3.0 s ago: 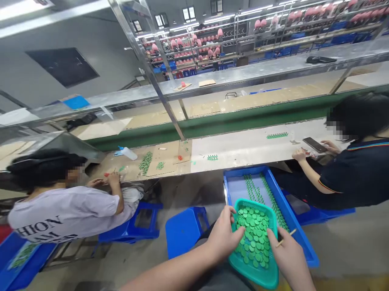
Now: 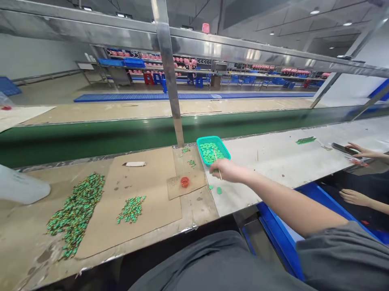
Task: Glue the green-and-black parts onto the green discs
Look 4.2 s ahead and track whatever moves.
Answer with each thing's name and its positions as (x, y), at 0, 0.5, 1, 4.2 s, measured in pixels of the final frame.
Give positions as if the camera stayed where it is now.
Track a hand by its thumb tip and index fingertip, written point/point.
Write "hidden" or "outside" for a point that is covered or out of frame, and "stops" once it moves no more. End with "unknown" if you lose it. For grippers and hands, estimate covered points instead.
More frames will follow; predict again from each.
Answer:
wooden glue applicator stick: (219, 171) (225, 180) (233, 195) (207, 195)
right hand: (208, 174)/(209, 171) (214, 185)/(216, 183) (223, 192)/(219, 193) (195, 203)/(194, 203)

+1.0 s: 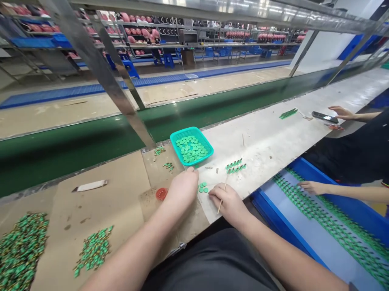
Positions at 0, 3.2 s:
wooden glue applicator stick: (222, 195) (193, 204)
left hand: (197, 180)/(194, 181) (128, 285)/(130, 285)
right hand: (210, 195)/(206, 197) (179, 217)/(179, 216)

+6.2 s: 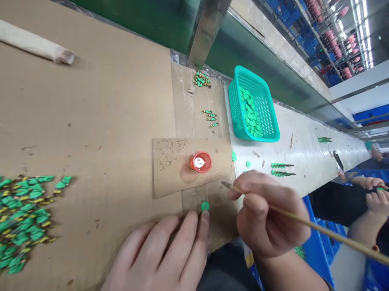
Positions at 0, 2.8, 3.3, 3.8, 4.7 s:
wooden glue applicator stick: (304, 222) (272, 168) (273, 168) (260, 259) (263, 253)
right hand: (246, 200)/(236, 196) (215, 158)/(214, 172) (215, 157)/(214, 172) (238, 235)/(229, 230) (229, 226)/(221, 224)

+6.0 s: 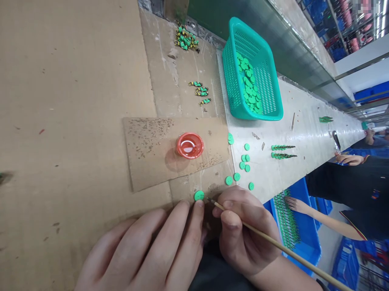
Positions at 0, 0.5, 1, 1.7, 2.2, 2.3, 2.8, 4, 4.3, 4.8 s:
wooden glue applicator stick: (276, 244) (302, 227) (230, 216) (257, 250) (271, 252) (269, 248) (272, 268) (246, 211) (217, 204) (281, 191)
green disc: (199, 196) (199, 196) (199, 196) (199, 196) (199, 196) (199, 196) (199, 196) (199, 196) (201, 196) (212, 198)
small green-and-black figure part: hidden hidden hidden hidden hidden hidden hidden (180, 277) (193, 242) (207, 201)
left hand: (192, 241)/(199, 213) (193, 240)/(200, 212) (195, 229)/(200, 212) unknown
right hand: (230, 214)/(221, 212) (245, 207)/(236, 202) (219, 203)/(200, 213) (237, 254)/(227, 239) (253, 244)/(248, 241) (250, 238)/(248, 240) (248, 249)/(248, 257) (234, 207)/(230, 214) (213, 200)/(206, 210) (262, 204)/(297, 200)

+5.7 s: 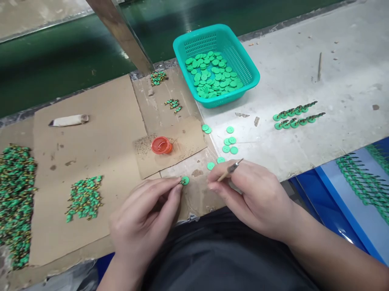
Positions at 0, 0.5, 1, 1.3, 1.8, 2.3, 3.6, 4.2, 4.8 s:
wooden glue applicator stick: (227, 173) (224, 169) (220, 174) (203, 168) (187, 160) (174, 164) (184, 181) (230, 181) (227, 187)
green disc: (185, 180) (186, 181) (184, 182) (183, 184) hidden hidden hidden (168, 208) outside
small green-and-black figure part: (182, 183) (183, 183) hidden hidden hidden hidden hidden (159, 203) outside
left hand: (177, 189)/(182, 186) (178, 188)/(184, 185) (178, 189)/(183, 187) (178, 189)/(183, 186) (177, 189)/(184, 185) (176, 189)/(183, 188) (177, 188)/(183, 190) (157, 202)/(156, 200) unknown
right hand: (212, 184)/(213, 189) (210, 187)/(215, 195) (199, 187)/(209, 197) (184, 180)/(194, 187) (177, 177)/(176, 181) (173, 176)/(169, 183) (179, 186)/(183, 201) (208, 187)/(212, 195) (205, 193)/(206, 204)

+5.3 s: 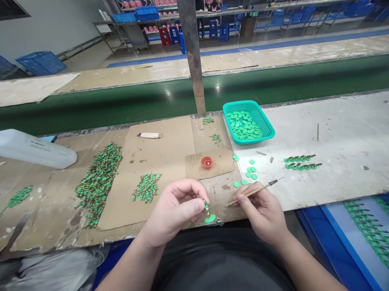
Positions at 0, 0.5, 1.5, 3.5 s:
wooden glue applicator stick: (253, 192) (248, 187) (219, 186) (312, 227)
green disc: (210, 218) (215, 199) hidden hidden
small green-and-black figure part: (207, 209) (213, 199) hidden hidden
left hand: (210, 201)/(205, 206) (210, 201)/(217, 200) (211, 203)/(219, 203) (272, 185)/(269, 184)
right hand: (239, 194)/(240, 203) (232, 192)/(235, 197) (216, 193)/(218, 202) (298, 222)/(295, 228)

